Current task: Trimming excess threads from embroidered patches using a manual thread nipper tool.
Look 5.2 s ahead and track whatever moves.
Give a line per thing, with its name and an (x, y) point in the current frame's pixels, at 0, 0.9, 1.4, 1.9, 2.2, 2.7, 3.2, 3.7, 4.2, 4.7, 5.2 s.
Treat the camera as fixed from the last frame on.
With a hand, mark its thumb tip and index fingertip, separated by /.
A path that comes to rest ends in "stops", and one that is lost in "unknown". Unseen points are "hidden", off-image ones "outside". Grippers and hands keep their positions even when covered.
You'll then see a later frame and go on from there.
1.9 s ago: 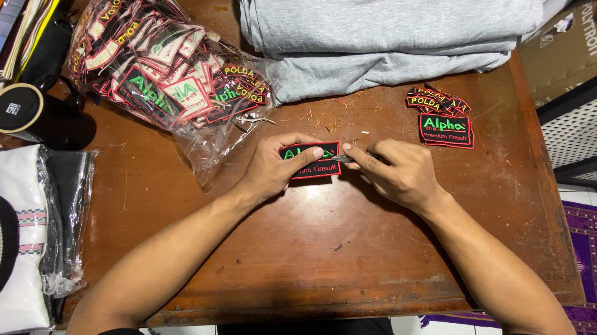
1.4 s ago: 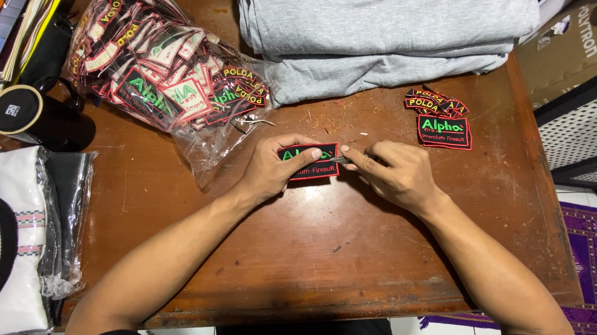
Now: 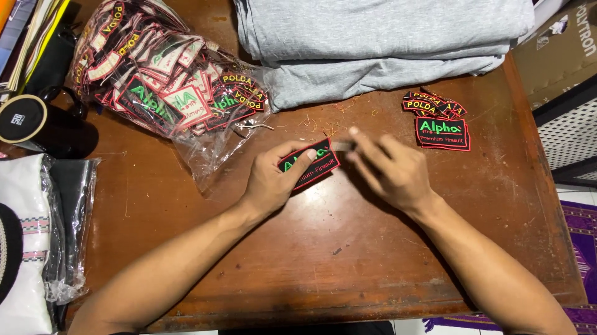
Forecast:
yellow-handled thread nipper: (351, 146) (355, 138) (371, 145) (355, 161) (350, 166) stops
right hand: (356, 154)/(354, 129) (362, 149)/(355, 128) (359, 154)/(359, 135) (352, 170)/(347, 151) (348, 174)/(343, 159) stops

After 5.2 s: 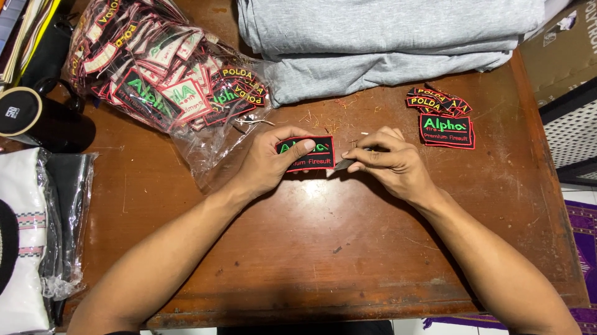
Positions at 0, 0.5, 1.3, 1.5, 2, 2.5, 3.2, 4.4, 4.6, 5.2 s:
black Alpha patch with red border: (305, 154) (307, 153) (327, 159) (330, 155) (328, 166) (326, 181) (323, 161) (325, 164) (324, 163) (322, 160)
yellow-handled thread nipper: (349, 162) (361, 150) (376, 158) (380, 154) (379, 157) (368, 166) (358, 146) (358, 150) (353, 152) (348, 156)
left hand: (312, 139)/(316, 134) (311, 139)/(314, 134) (308, 142)/(319, 159) (307, 142)/(309, 155) (314, 147)/(321, 148) (325, 171)/(325, 169) (319, 152)/(324, 146) (320, 157)/(324, 153) (319, 156)/(322, 154) (317, 154)/(318, 154)
right hand: (348, 169)/(345, 158) (359, 154)/(355, 141) (353, 165)/(352, 166) (358, 156)/(358, 160) (353, 158)/(354, 162) (350, 167)/(346, 166) (354, 158)/(347, 137) (354, 159)/(343, 144) (350, 162)/(342, 144) (347, 167)/(341, 146)

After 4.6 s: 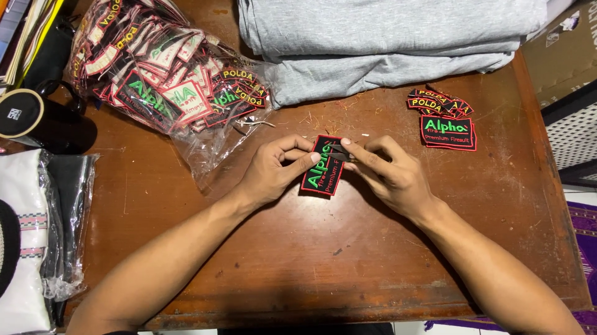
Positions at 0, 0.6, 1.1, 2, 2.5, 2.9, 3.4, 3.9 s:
black Alpha patch with red border: (324, 165) (322, 161) (321, 165) (321, 168) (321, 167) (319, 173) (319, 177) (319, 168)
yellow-handled thread nipper: (353, 154) (348, 157) (343, 158) (340, 161) (349, 158) (346, 160) (347, 160) (353, 155)
left hand: (319, 158)/(322, 156) (316, 156)/(317, 156) (318, 153)/(325, 153) (318, 155)/(327, 157) (316, 154)/(324, 160) (314, 155)/(322, 163) (312, 160)/(321, 168) (315, 151)/(324, 158)
right hand: (349, 164)/(342, 146) (346, 169)/(340, 148) (346, 169)/(338, 147) (347, 170)/(335, 150) (359, 167)/(337, 154) (356, 168)/(331, 156) (352, 168)/(332, 157) (363, 159)/(337, 152)

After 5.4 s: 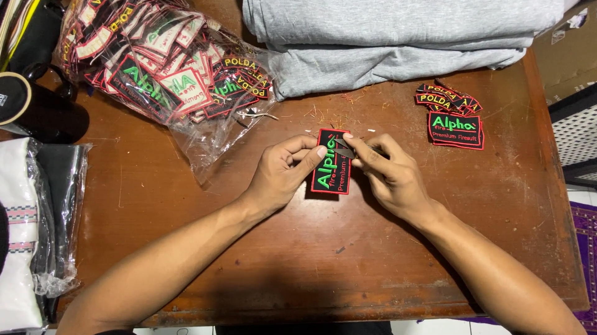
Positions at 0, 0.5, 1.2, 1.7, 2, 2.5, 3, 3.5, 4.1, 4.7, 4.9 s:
black Alpha patch with red border: (332, 162) (331, 162) (331, 164) (330, 166) (330, 165) (333, 164) (331, 159) (327, 153) stops
yellow-handled thread nipper: (356, 151) (356, 153) (362, 150) (365, 150) (362, 152) (364, 150) (362, 151) (369, 142) (365, 146) stops
left hand: (328, 151)/(336, 152) (329, 149)/(335, 149) (324, 152)/(330, 152) (323, 154)/(331, 155) (322, 153)/(330, 153) (325, 152)/(332, 154) (320, 148)/(325, 151) (316, 141)/(322, 142) stops
right hand: (355, 160)/(345, 141) (354, 161)/(344, 137) (363, 162)/(356, 138) (367, 157)/(351, 144) (364, 158)/(349, 146) (373, 154)/(352, 146) (376, 154)/(348, 148) (373, 146)/(359, 133) (367, 151)/(354, 138) (377, 149)/(353, 142) (380, 149)/(354, 144)

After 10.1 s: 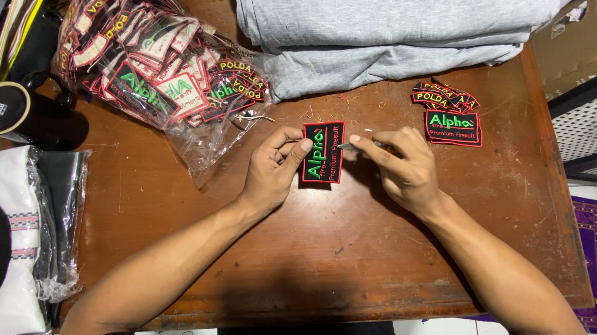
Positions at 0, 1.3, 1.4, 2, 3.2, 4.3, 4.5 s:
yellow-handled thread nipper: (365, 145) (360, 151) (360, 152) (349, 163) (355, 153) (355, 154) (349, 159)
right hand: (374, 149)/(355, 142) (374, 152)/(346, 149) (374, 153)/(346, 151) (363, 165)/(341, 160) (358, 161)/(349, 145) (357, 165)/(350, 148) (354, 168)/(346, 152)

